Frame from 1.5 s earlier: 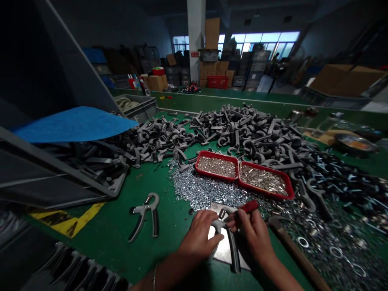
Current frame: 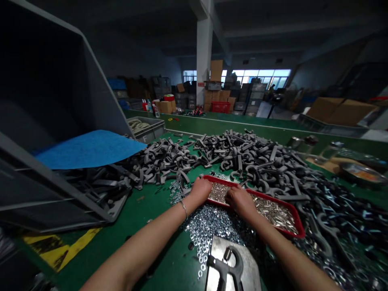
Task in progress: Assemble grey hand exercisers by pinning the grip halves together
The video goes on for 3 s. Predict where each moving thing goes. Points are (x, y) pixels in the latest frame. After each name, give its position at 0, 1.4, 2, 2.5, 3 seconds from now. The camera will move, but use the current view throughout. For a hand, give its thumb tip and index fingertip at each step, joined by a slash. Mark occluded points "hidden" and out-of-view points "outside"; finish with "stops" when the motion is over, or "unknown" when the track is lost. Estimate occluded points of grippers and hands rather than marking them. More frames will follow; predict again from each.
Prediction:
grey hand exerciser: (226, 268) (227, 275) (229, 274) stops
left hand: (214, 192)/(213, 186) (229, 273)/(228, 271) (228, 269)/(225, 272) (233, 273)/(228, 274) (232, 274)/(226, 274)
right hand: (225, 197)/(228, 199) (239, 278)/(235, 280) (243, 290)/(229, 272) outside outside

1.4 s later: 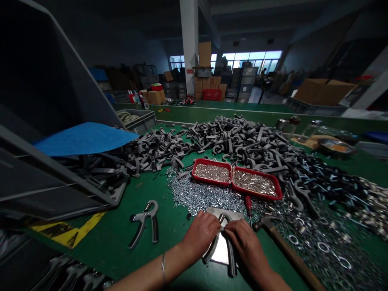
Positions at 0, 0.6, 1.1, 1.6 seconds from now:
right hand: (228, 231)/(226, 233) (232, 239)/(221, 229) (256, 256)/(242, 239) (302, 265)/(286, 247)

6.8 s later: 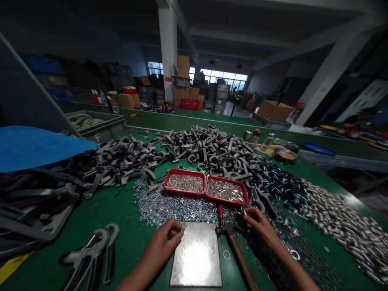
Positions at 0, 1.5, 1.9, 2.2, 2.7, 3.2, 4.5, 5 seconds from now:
grey hand exerciser grip, built up from halves: hidden hidden hidden hidden (187, 258) (190, 269) (186, 252) (190, 239)
steel coil spring: (244, 213) (204, 254) (210, 232) (213, 230) (205, 241) (212, 267) (185, 244) (185, 230)
left hand: (182, 233)/(181, 234) (202, 259)/(201, 255) (153, 200)/(163, 195) (147, 180)/(155, 176) (183, 261)/(187, 236) (196, 271)/(194, 253) (193, 246)/(195, 242) (193, 232)/(195, 237)

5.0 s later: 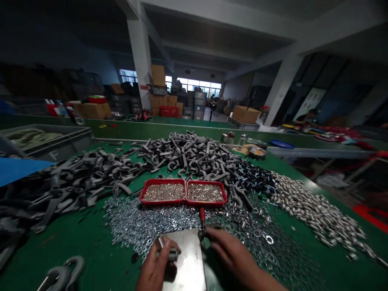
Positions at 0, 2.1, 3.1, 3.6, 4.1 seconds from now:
grey hand exerciser grip, built up from halves: (166, 251) (163, 279) (160, 283) (158, 273) (161, 274)
steel coil spring: (161, 242) (165, 270) (162, 273) (159, 262) (159, 266)
left hand: (168, 242)/(172, 248) (169, 270)/(171, 273) (167, 274)/(169, 277) (165, 268)/(165, 276) (165, 263)/(171, 262)
right hand: (215, 241)/(209, 228) (173, 277)/outside (174, 271)/outside (166, 290)/outside (176, 268)/outside

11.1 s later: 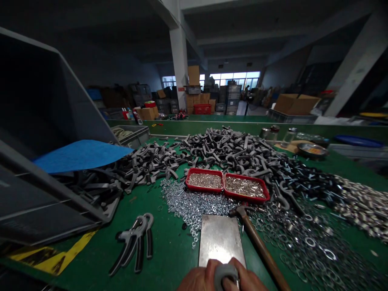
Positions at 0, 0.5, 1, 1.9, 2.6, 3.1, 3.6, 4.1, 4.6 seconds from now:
wooden-handled hammer: (256, 240) (256, 240) (256, 240) (256, 240) (256, 240) (256, 225) (246, 239) (271, 230) hidden
grey hand exerciser grip, built up from halves: (226, 279) (221, 244) (221, 244) (221, 244) (222, 243) (223, 243) (223, 243) (218, 234) (215, 236)
steel coil spring: hidden (228, 235) (228, 235) (228, 235) (228, 234) (228, 233) (222, 228) (216, 223) (212, 223)
black adjusting knob screw: hidden (233, 258) (233, 258) (233, 258) (234, 256) (234, 255) (235, 255) (208, 228) hidden
left hand: (220, 283)/(218, 273) (227, 215)/(221, 212) (236, 185)/(234, 187) (202, 217)/(202, 218) (218, 230)/(217, 236) (223, 232)/(220, 236) (221, 253)/(214, 220) (212, 236)/(213, 222) (209, 244)/(210, 229)

